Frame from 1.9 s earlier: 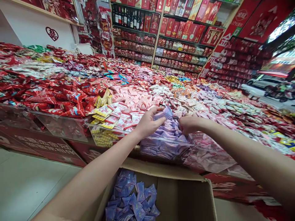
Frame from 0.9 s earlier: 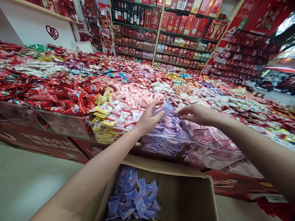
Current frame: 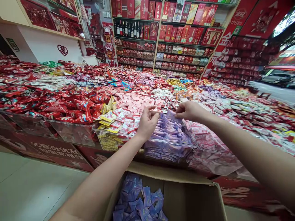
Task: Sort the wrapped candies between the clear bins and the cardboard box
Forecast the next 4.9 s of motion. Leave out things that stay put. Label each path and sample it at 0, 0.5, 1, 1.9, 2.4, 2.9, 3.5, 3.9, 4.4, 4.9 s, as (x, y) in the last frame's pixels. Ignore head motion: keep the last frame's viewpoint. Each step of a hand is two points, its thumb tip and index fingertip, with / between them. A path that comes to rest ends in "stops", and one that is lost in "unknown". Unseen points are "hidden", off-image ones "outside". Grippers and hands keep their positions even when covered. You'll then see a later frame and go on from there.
purple wrapped candy: (172, 116) (180, 123) (179, 124) hidden hidden hidden hidden hidden hidden hidden
purple wrapped candy: hidden hidden hidden hidden (155, 202) (169, 215) (176, 171) (167, 166) (176, 141) (156, 172)
left hand: (160, 114)/(157, 108) (160, 116)/(160, 112) (168, 126)/(172, 126) unknown
right hand: (176, 116)/(176, 116) (182, 120)/(181, 118) (177, 119)/(181, 120) unknown

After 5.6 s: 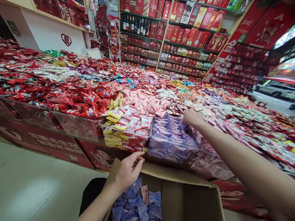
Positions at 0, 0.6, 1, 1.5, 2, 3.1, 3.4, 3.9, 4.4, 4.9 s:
purple wrapped candy: hidden hidden hidden hidden hidden (168, 204) (196, 148) (190, 120) (174, 121) (178, 124)
left hand: (142, 162)/(145, 154) (142, 163)/(146, 158) (143, 164)/(147, 160) (144, 164)/(148, 162) (144, 171)/(149, 168) (170, 195)/(174, 195) (179, 151)/(183, 145) (176, 131)/(180, 127) (175, 128)/(171, 111) (172, 127)/(171, 110)
right hand: (185, 121)/(185, 118) (177, 118)/(180, 117) (182, 125)/(180, 125) (176, 124)/(172, 125) (188, 156)/(183, 153) (174, 209)/(167, 200) (200, 152)/(196, 150) (191, 120)/(190, 113) (176, 121)/(176, 117) (182, 127)/(184, 125)

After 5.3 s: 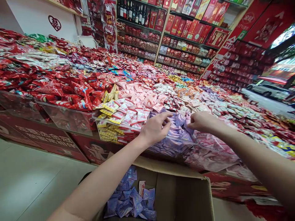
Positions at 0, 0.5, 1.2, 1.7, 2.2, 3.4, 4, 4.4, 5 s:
purple wrapped candy: (188, 125) (182, 123) (185, 127) (185, 127) hidden hidden hidden hidden hidden
left hand: (170, 124)/(174, 116) (171, 124)/(175, 120) (172, 125)/(175, 124) (172, 125)/(175, 124) (172, 126)/(175, 125) (172, 126)/(175, 125) (171, 126)/(175, 125) (171, 126)/(175, 125) (164, 178)/(170, 178)
right hand: (189, 125)/(193, 126) (186, 129)/(187, 126) (193, 132)/(190, 137) (192, 130)/(187, 133) (192, 128)/(190, 132) (182, 125)/(186, 123) (181, 115)/(179, 116) (182, 116)/(182, 117) unknown

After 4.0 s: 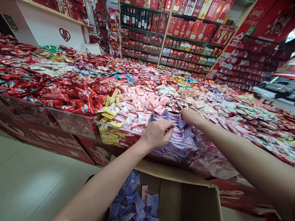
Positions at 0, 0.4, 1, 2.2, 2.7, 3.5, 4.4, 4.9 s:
purple wrapped candy: hidden hidden hidden (169, 195) (177, 177) (182, 125) hidden hidden
purple wrapped candy: hidden hidden hidden (159, 212) (157, 202) (149, 206) (182, 173) (189, 118)
left hand: (173, 129)/(177, 128) (173, 130)/(177, 129) (165, 184)/(171, 184) (168, 195)/(166, 200) (163, 179)/(164, 185) (154, 185)/(156, 189) (182, 170)/(179, 154) unknown

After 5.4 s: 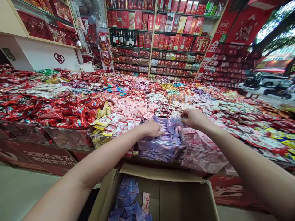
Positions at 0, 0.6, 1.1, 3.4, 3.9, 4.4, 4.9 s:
purple wrapped candy: (177, 122) (160, 115) (162, 106) hidden hidden hidden hidden
purple wrapped candy: hidden hidden hidden hidden (168, 167) (169, 118) (168, 108)
left hand: (165, 133)/(162, 131) (158, 113)/(159, 114) (162, 104)/(160, 99) (163, 118)/(162, 118) (162, 116)/(161, 115) (161, 116)/(161, 116) (164, 105)/(163, 100)
right hand: (183, 120)/(182, 119) (167, 115)/(165, 115) (162, 108)/(164, 108) unknown

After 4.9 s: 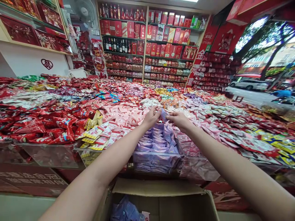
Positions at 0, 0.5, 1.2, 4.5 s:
purple wrapped candy: (164, 115) (163, 117) (160, 124) hidden
left hand: (159, 112)/(158, 107) (162, 119)/(160, 109) (157, 127)/(157, 125) (156, 127)/(155, 126)
right hand: (166, 118)/(167, 119) (163, 121)/(164, 121) (163, 128)/(164, 127) unknown

